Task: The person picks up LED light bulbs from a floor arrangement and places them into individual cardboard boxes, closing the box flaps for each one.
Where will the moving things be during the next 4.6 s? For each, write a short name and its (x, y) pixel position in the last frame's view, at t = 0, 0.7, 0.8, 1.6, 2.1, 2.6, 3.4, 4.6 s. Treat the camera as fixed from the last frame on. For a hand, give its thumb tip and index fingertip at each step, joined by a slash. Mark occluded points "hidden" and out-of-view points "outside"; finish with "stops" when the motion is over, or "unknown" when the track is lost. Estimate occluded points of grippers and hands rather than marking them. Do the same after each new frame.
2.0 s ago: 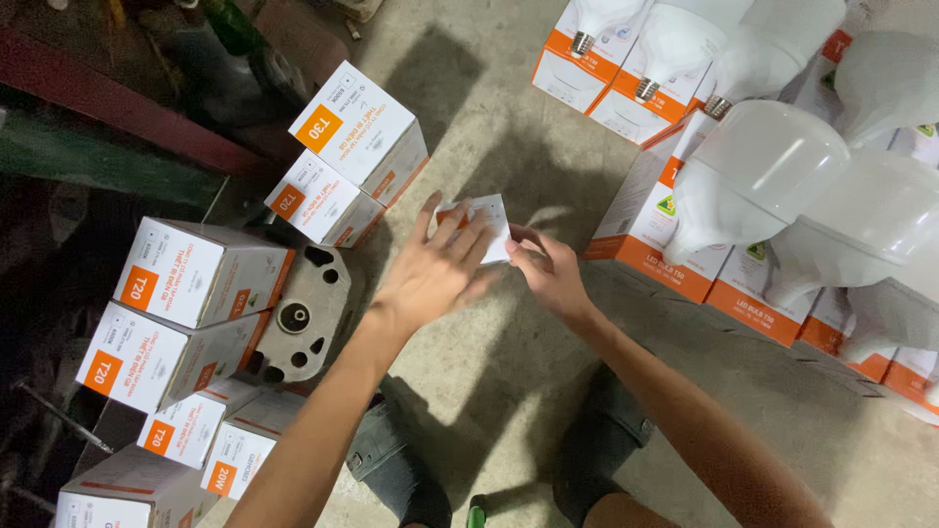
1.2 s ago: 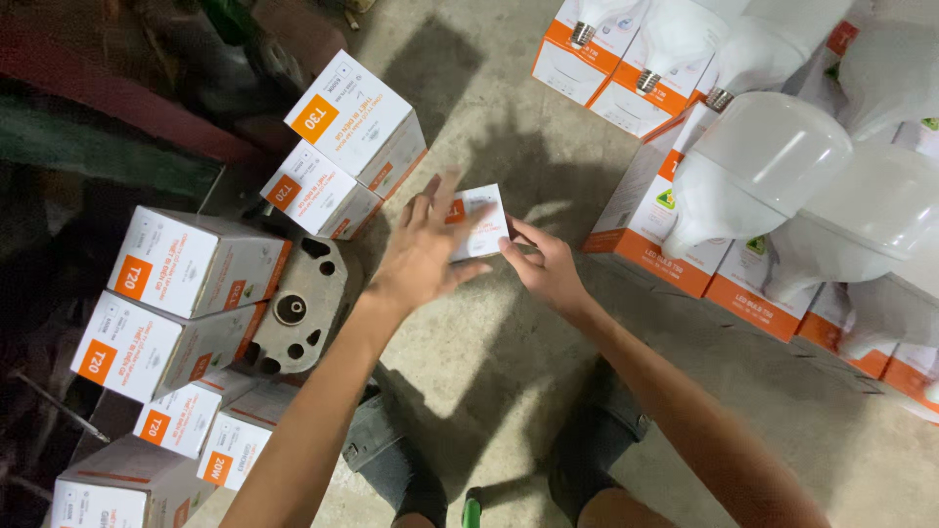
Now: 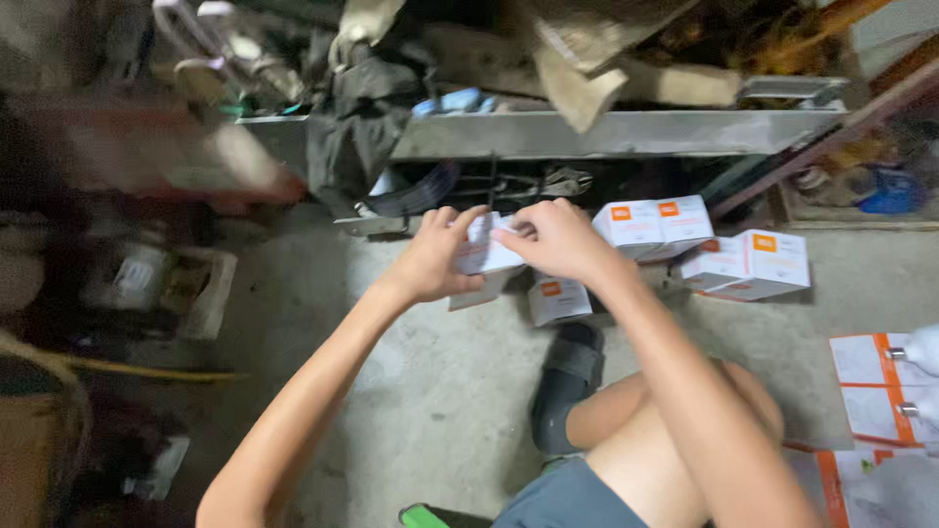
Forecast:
small white and orange T20 box: (484, 258) (440, 250) (442, 250) (427, 266) stops
medium white LED bulb: (921, 349) (921, 349) (921, 349) (921, 349) (921, 349) (921, 349) outside outside
white and orange T30 box: (871, 359) (871, 359) (871, 359) (871, 359) (871, 359) (871, 359) (871, 359) (883, 332)
left hand: (476, 286)/(481, 211) (447, 275)/(425, 227) (448, 268)/(441, 214) (886, 369)/outside (887, 371)/(893, 350) (850, 355)/(849, 340) (897, 351)/(869, 344) (829, 354)/(868, 330)
right hand: (499, 239)/(512, 231) (432, 281)/(442, 260) (440, 267)/(446, 250) (909, 344)/(896, 332) outside/(938, 402) (933, 372)/(934, 383) outside outside

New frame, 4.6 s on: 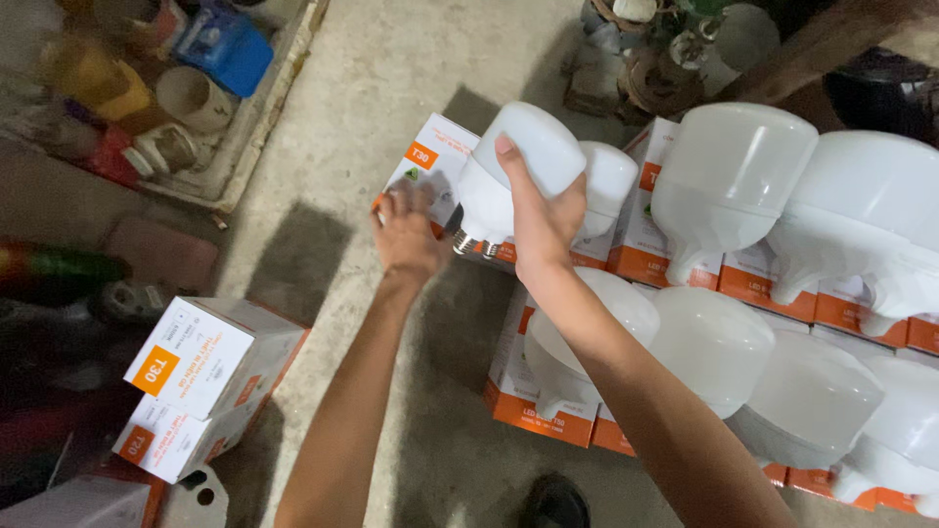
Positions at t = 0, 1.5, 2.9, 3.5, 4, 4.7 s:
medium white LED bulb: (519, 169) outside outside hidden hidden hidden
left hand: (447, 236)/(428, 178) outside unknown

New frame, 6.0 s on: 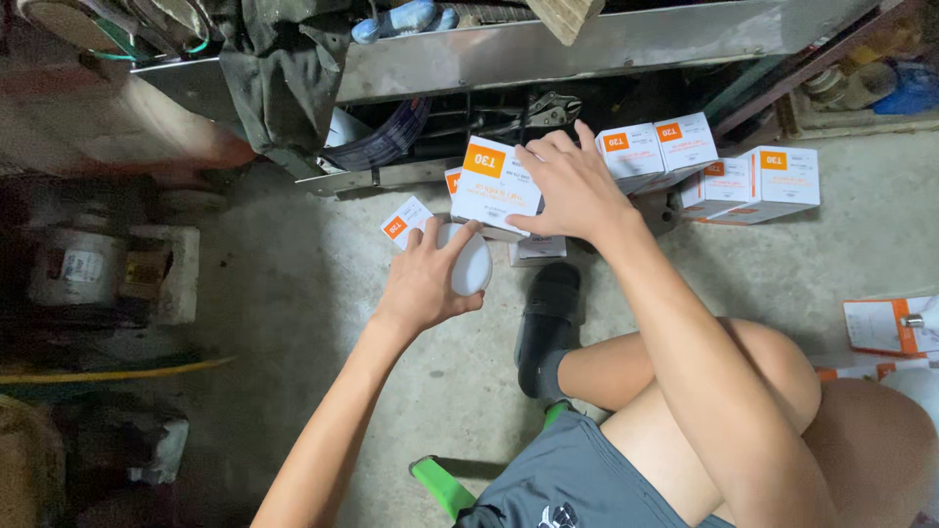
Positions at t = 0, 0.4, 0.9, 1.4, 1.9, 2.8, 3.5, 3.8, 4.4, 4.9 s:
medium white LED bulb: (461, 260) (472, 266) (486, 269) (493, 269) (488, 271) (494, 276) (491, 194) (458, 160) (475, 177) (489, 181)
white and orange T30 box: (499, 188) (492, 189) (508, 192) (517, 202) (501, 221) (510, 208) (507, 179) (502, 191) (478, 188) (487, 186)
left hand: (476, 301)/(477, 223) (487, 310)/(475, 223) (500, 311)/(491, 225) (507, 311)/(496, 227) (502, 311)/(481, 225) (510, 308)/(494, 229) (517, 227)/(471, 140) (485, 203)/(446, 101) (500, 211)/(466, 134) (473, 171)/(467, 130)
right hand: (517, 227)/(520, 157) (510, 236)/(520, 153) (516, 239)/(531, 153) (517, 243)/(516, 167) (501, 207)/(523, 159) (518, 201)/(540, 139) (526, 176)/(528, 180) (523, 188)/(531, 177) (510, 186)/(515, 199) (520, 194)/(538, 143)

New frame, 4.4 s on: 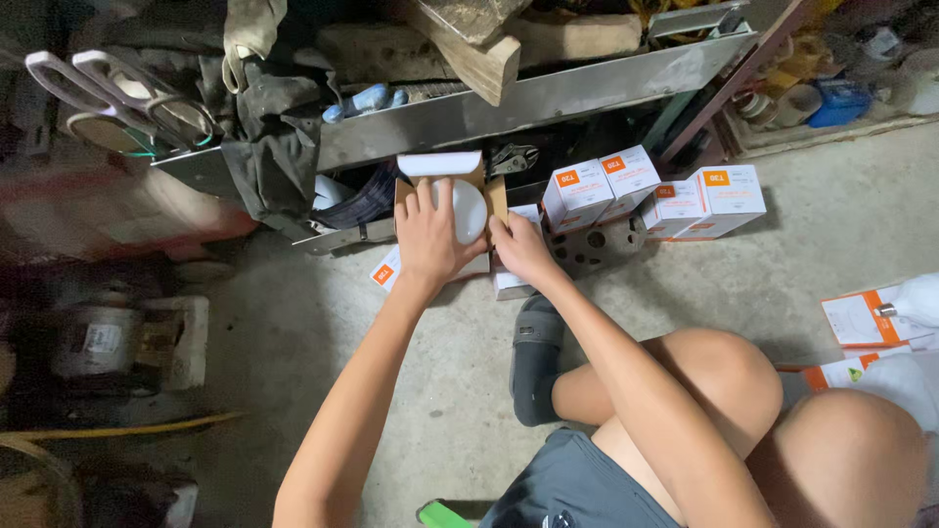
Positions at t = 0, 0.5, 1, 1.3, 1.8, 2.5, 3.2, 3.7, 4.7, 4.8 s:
white and orange T30 box: (458, 220) (464, 217) (463, 209) (466, 205) (462, 207) (456, 255) (465, 274) (478, 328) hidden hidden
left hand: (483, 241)/(446, 177) (456, 208)/(447, 174) (457, 224)/(408, 154) (461, 234)/(452, 205) (466, 246)/(469, 223) (457, 290)/(432, 200) (474, 310)/(450, 252) (560, 232)/(554, 185) (876, 418)/(888, 386) (878, 436)/(874, 391)
right hand: (492, 219)/(499, 231) (500, 225)/(512, 179) (473, 248)/(476, 198) (485, 237)/(517, 170) (481, 230)/(491, 189) (479, 205)/(492, 231) (502, 274)/(508, 238) (571, 178)/(563, 174) outside outside

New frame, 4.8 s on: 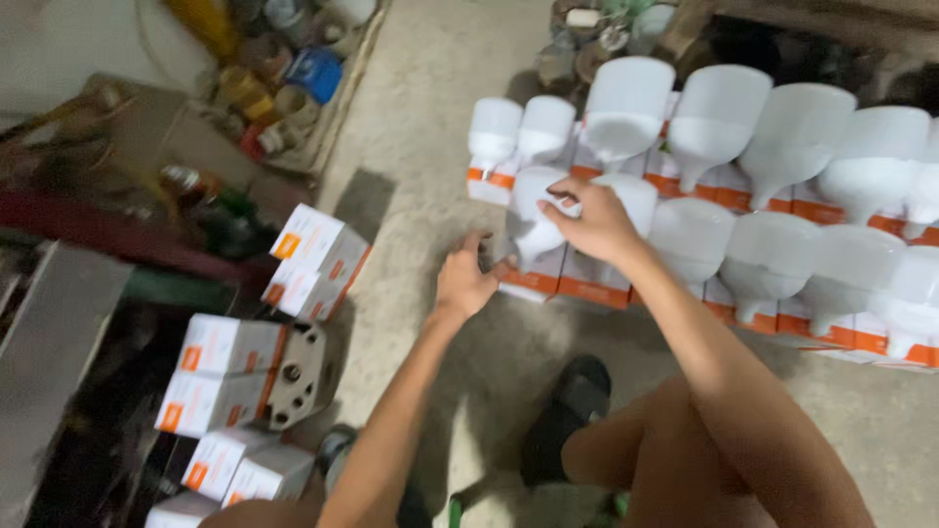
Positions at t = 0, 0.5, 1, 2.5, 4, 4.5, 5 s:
large white LED bulb: (537, 210) (527, 212) (530, 213) (582, 213) (493, 233) (451, 286) (370, 331)
white and orange T50 box: (530, 271) (530, 271) (530, 271) (513, 235) (423, 276) (399, 298) hidden
left hand: (514, 261)/(486, 233) (545, 229)/(498, 204) (522, 222)/(508, 206) (538, 293)/(486, 234) (465, 341)/(424, 318) (424, 298)/(390, 263) (397, 354)/(333, 276)
right hand: (541, 205)/(551, 190) (557, 201)/(569, 192) (542, 222)/(552, 186) (570, 214)/(603, 167) (475, 248)/(526, 155) (447, 325)/(453, 207) (393, 386)/(348, 262)

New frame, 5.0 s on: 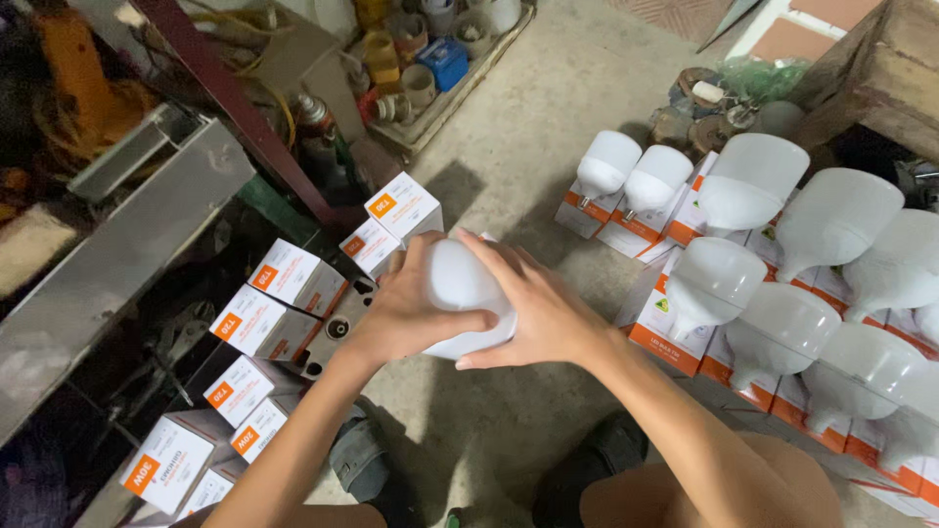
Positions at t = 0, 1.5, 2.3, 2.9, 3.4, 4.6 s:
large white LED bulb: (462, 298) (457, 385) (444, 371) (452, 385) (454, 380) (469, 380)
white and orange T50 box: hidden (493, 300) (485, 287) (491, 287) (493, 287) (484, 282)
left hand: (482, 329)/(439, 235) (464, 420)/(482, 323) (449, 412)/(464, 321) (461, 417)/(468, 323) (465, 415)/(469, 320) (482, 407)/(475, 326)
right hand: (469, 358)/(474, 223) (511, 351)/(501, 279) (493, 330)/(493, 296) (498, 332)/(503, 304) (499, 332)/(492, 252) (493, 310)/(532, 255)

